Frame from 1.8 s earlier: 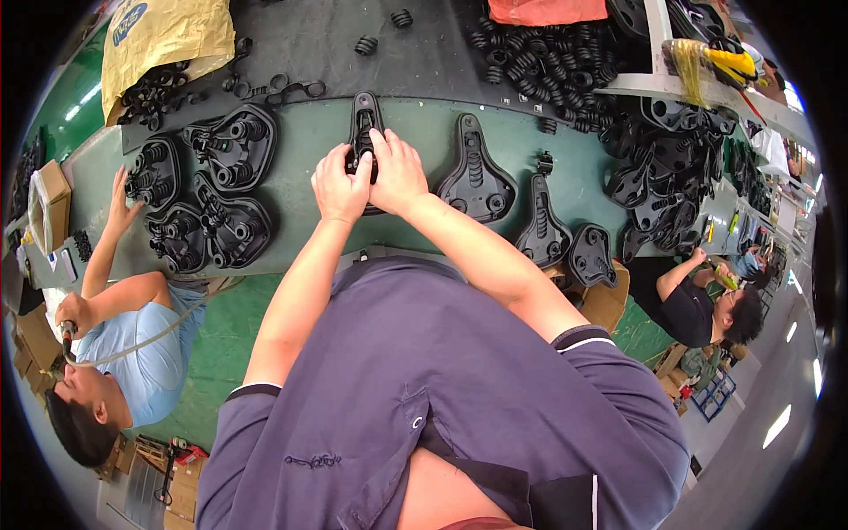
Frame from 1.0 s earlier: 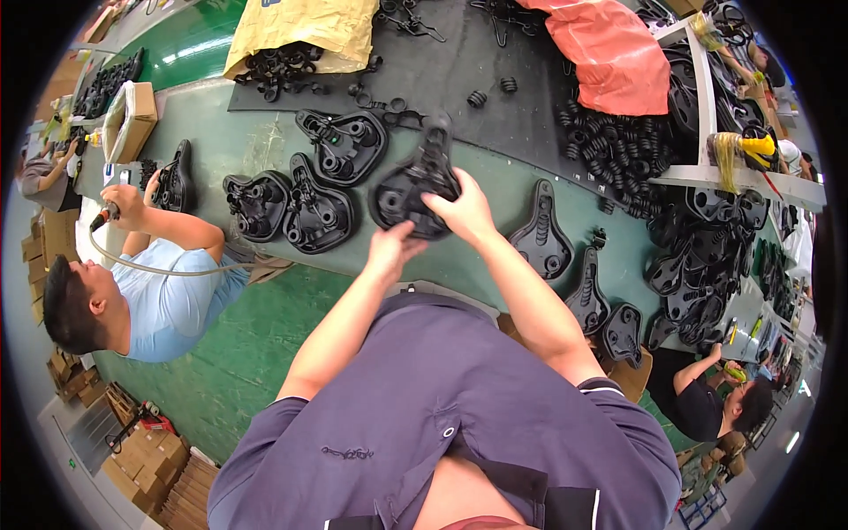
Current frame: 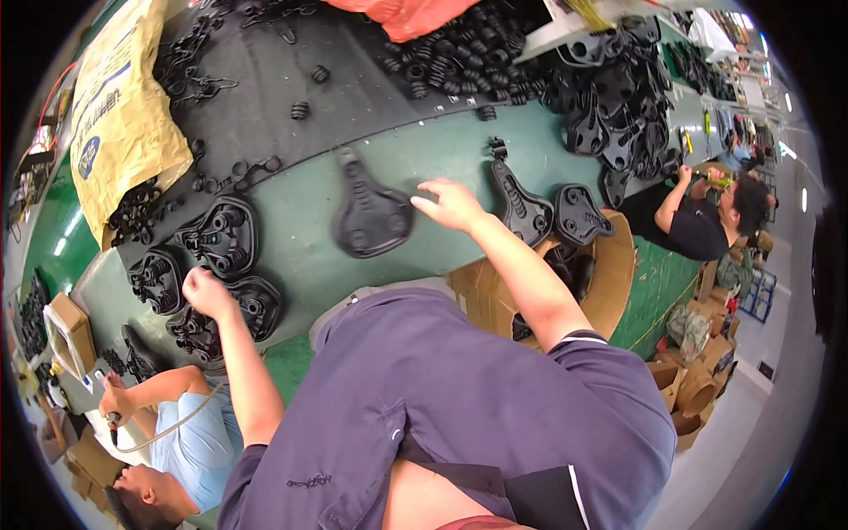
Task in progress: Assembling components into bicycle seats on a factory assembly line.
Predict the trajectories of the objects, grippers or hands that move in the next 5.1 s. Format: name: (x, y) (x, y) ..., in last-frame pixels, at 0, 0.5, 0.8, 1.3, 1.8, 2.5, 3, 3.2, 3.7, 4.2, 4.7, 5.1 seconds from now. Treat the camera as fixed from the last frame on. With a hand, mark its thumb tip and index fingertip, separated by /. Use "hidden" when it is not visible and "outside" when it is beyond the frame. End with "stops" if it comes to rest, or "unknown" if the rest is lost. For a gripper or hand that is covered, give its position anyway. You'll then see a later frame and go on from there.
black bicycle saddle: (370, 212) (340, 225) (349, 221) (343, 225) stops
black bicycle saddle: (521, 208) (502, 214) (463, 190) stops
black coil spring: (299, 111) (299, 111) (299, 111) (298, 120) (329, 246) (331, 252) stops
black coil spring: (486, 113) (486, 113) (470, 119) (437, 135) (359, 229) (366, 235) stops
black wire saddle rail: hidden hidden hidden hidden hidden hidden (305, 13) (303, 12) (327, 86) (385, 170) (398, 176) (397, 180)
black double-ring bracket: (258, 168) (258, 168) (258, 168) (258, 168) (258, 168) (258, 168) (289, 174) (293, 185) (286, 200) (289, 229) (310, 272) (310, 272)
left hand: (193, 269)/(197, 269) (318, 231)/(294, 222) (312, 191)/(297, 183) (300, 129)/(292, 115) (324, 263)/(322, 243) (314, 220)/(307, 217) (288, 188)/(286, 181) (301, 207)/(297, 195) (307, 230)/(291, 215) (299, 260)/(290, 249) (295, 269)/(296, 242) (284, 264)/(283, 251)
right hand: (416, 206)/(420, 188) (459, 185)/(474, 174) (469, 128)/(485, 113) (436, 149)/(436, 128) (371, 241)/(353, 226) (366, 247)/(358, 218) (297, 28)/(315, 31) (304, 3)/(309, 17) (345, 89)/(352, 95) (412, 189)/(408, 184) (425, 206)/(428, 192) (426, 204)/(425, 197)

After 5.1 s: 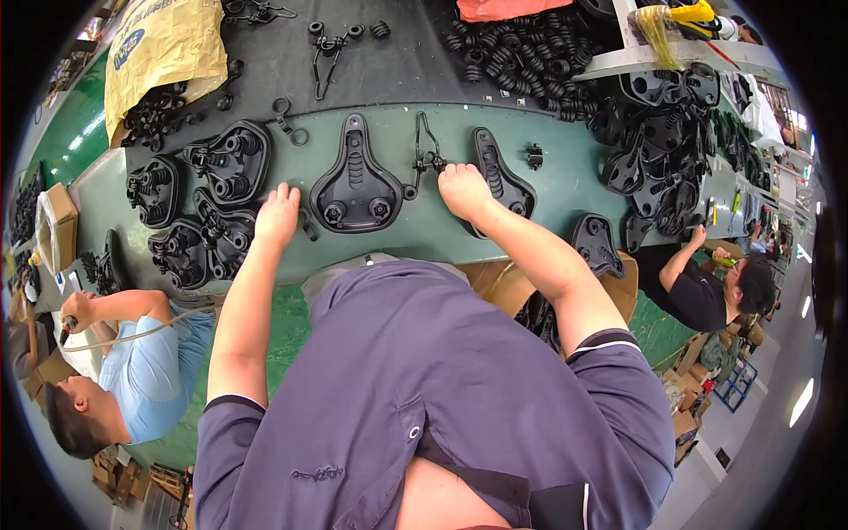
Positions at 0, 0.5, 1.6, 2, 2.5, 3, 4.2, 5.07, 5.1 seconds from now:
black bicycle saddle: (354, 185) (354, 185) (354, 185) (353, 181) (355, 172) (351, 180) (116, 268) stops
black bicycle saddle: (501, 184) (501, 184) (501, 184) (501, 184) (501, 184) (501, 184) (501, 184) (382, 175) (382, 175)
black wire saddle rail: (427, 158) (426, 153) (349, 166) (352, 165) (351, 153) (351, 167) hidden hidden hidden
black double-ring bracket: (307, 224) (345, 247) (356, 212) hidden hidden hidden hidden hidden hidden
left hand: (287, 209)/(290, 195) (319, 247)/(321, 234) (340, 226)/(338, 202) (346, 207)/(324, 179) (341, 168)/(331, 168) (347, 221)/(355, 221) (338, 185)/(323, 172) (353, 174)/(339, 157) (355, 171)/(340, 152)
right hand: (448, 190)/(449, 183) (430, 193)/(446, 169) (337, 148)/(366, 155) (341, 188)/(361, 140) (339, 173)/(357, 136) (354, 188)/(375, 155) (475, 158)/(486, 153) (449, 91)/(457, 83) (446, 97)/(453, 89)

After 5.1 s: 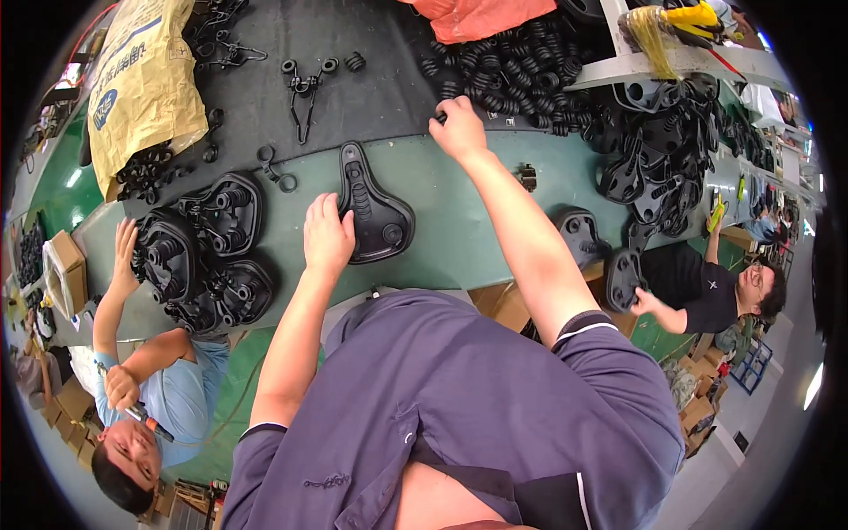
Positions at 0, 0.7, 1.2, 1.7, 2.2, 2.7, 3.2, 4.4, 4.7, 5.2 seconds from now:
black coil spring: (440, 117) (390, 191) (353, 252) (349, 242) (348, 244) (348, 244) (348, 244) hidden hidden hidden
black coil spring: hidden (406, 130) (401, 162) (397, 197) (392, 234) stops
black wire saddle rail: (305, 90) (305, 90) (305, 90) (305, 90) (306, 90) (422, 176) (466, 198) (457, 206) (454, 199) (354, 203)
black double-ring bracket: (276, 168) (276, 168) (276, 168) (276, 168) (280, 168) (301, 240) (335, 233) (370, 238) stops
left hand: (345, 212)/(329, 193) (348, 243)/(344, 222) (360, 266)/(357, 239) (350, 253)/(346, 228) (304, 198)/(288, 182) (303, 255)/(289, 246) (327, 249)/(313, 230) (355, 253)/(350, 228) stops
right hand: (431, 122)/(438, 112) (403, 141)/(406, 125) (387, 250)/(381, 231) (377, 235)/(386, 217) (317, 123)/(317, 116) (402, 137)/(414, 132) (441, 239)/(453, 220) (459, 246)/(470, 228) (436, 211)/(475, 182) (344, 211)/(368, 183)

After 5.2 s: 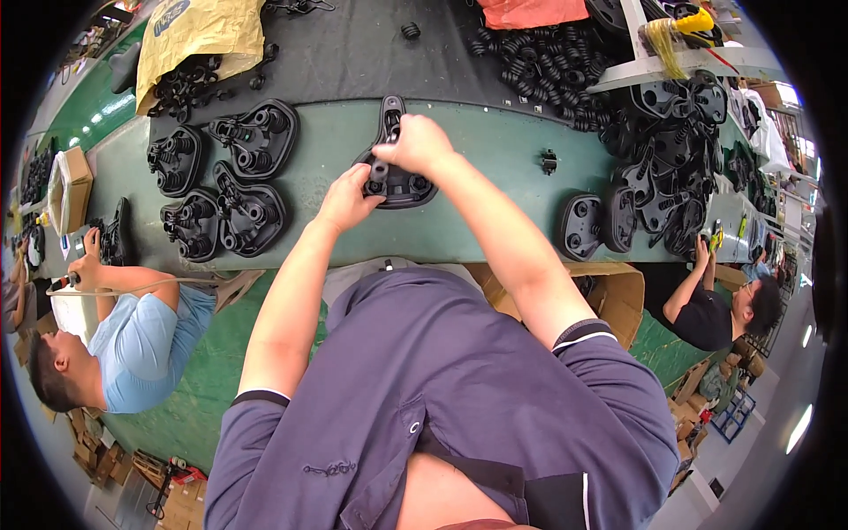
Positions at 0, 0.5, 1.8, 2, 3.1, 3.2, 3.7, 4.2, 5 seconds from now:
black bicycle saddle: (395, 163) (392, 155) (322, 235) (298, 231) (260, 219) stops
black bicycle saddle: (580, 225) (580, 225) (580, 225) (580, 225) (580, 225) (568, 222) (459, 196) (499, 164) (499, 164)
black bicycle saddle: (619, 219) (619, 219) (619, 219) (619, 219) (617, 221) (605, 218) (395, 186) (386, 179) (394, 162)
black bicycle saddle: (248, 212) (248, 212) (215, 216) (214, 206) (202, 205) stops
black wire saddle rail: (390, 148) (390, 133) (311, 228) (284, 223) hidden hidden hidden hidden hidden
left hand: (377, 200)/(376, 176) (391, 157)/(370, 147) (226, 243)/(238, 243) (214, 238)/(228, 243) (304, 193)/(304, 185) (328, 197)/(329, 188) (369, 184)/(353, 165) (351, 179)/(353, 157) (408, 153)/(415, 124)
right hand: (378, 154)/(404, 137) (378, 172)/(406, 132) (357, 224)/(342, 202) (316, 214)/(310, 202) (592, 231)/(587, 230) (576, 235)/(583, 230) (450, 217)/(457, 177) (518, 105)/(520, 88) (422, 143)/(429, 132)

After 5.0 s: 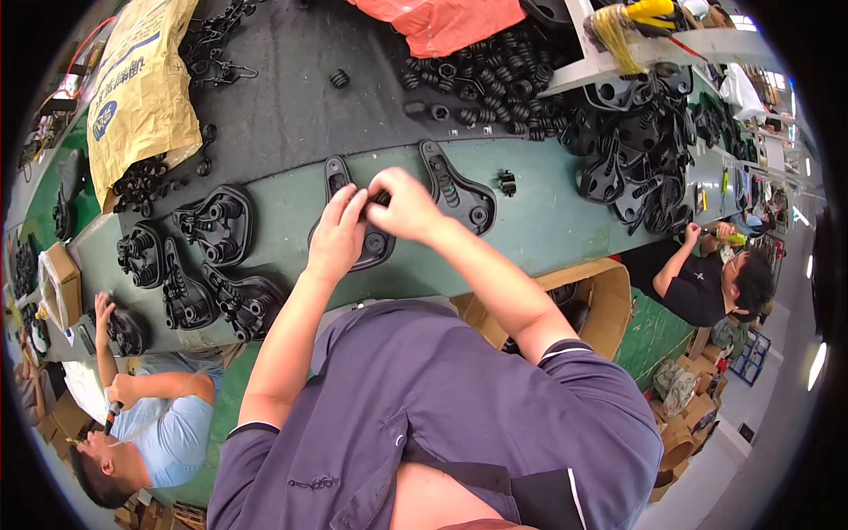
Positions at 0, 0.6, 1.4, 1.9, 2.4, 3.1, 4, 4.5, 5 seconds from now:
black coil spring: (378, 199) (376, 219) (374, 244) (370, 248) (370, 248) (370, 248) (370, 248) (374, 243) (379, 238)
black wire saddle rail: hidden hidden hidden hidden (301, 47) (440, 194) (398, 219) (346, 206) (347, 198)
black double-ring bracket: (205, 150) (205, 150) (205, 150) (245, 122) (291, 204) (333, 237) (355, 252) (351, 251) hidden
left hand: (358, 219)/(357, 192) (333, 261)/(327, 239) (322, 236)/(314, 216) (257, 147)/(250, 138) (293, 230)/(290, 222) (320, 250)/(320, 227) (333, 266)/(339, 239) (337, 264)/(336, 236) (342, 211)/(328, 207)
right hand: (369, 207)/(374, 192) (369, 255)/(359, 244) (371, 265)/(373, 249) (296, 29)/(304, 7) (295, 64)/(306, 62) (430, 243)/(443, 214) (369, 194)/(368, 201) (331, 230)/(358, 188) (339, 221)/(356, 184)

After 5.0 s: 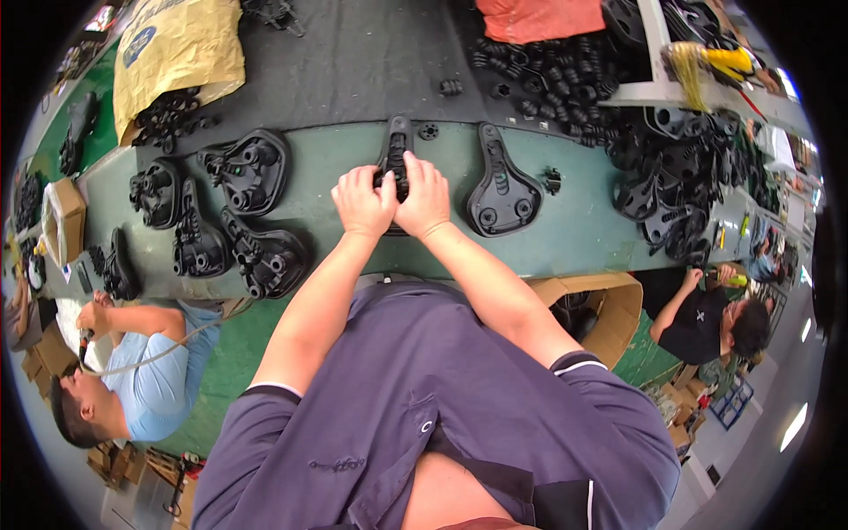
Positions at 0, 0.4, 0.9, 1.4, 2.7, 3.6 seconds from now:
black bicycle saddle: (266, 257) (266, 257) (234, 257) (208, 261) stops
black bicycle saddle: (501, 189) (501, 189) (501, 189) (501, 189) (393, 216) (395, 210)
black bicycle saddle: (396, 182) (397, 190) (384, 202) (268, 250) (258, 245) (258, 245)
black coil spring: (428, 131) (428, 131) (428, 131) (428, 131) (428, 131) (381, 236)
black wire saddle rail: (396, 166) (402, 173) (387, 187) (261, 241) hidden hidden
left hand: (389, 178)/(374, 171) (338, 215)/(343, 217) (256, 274)/(264, 269) (225, 280)/(234, 277) (370, 205)/(358, 188) (383, 241)/(381, 226)
right hand: (384, 188)/(408, 153) (421, 189)/(432, 166) (419, 215)/(416, 190) (290, 239)/(287, 221) (441, 104)/(452, 79) (411, 249)/(407, 229)

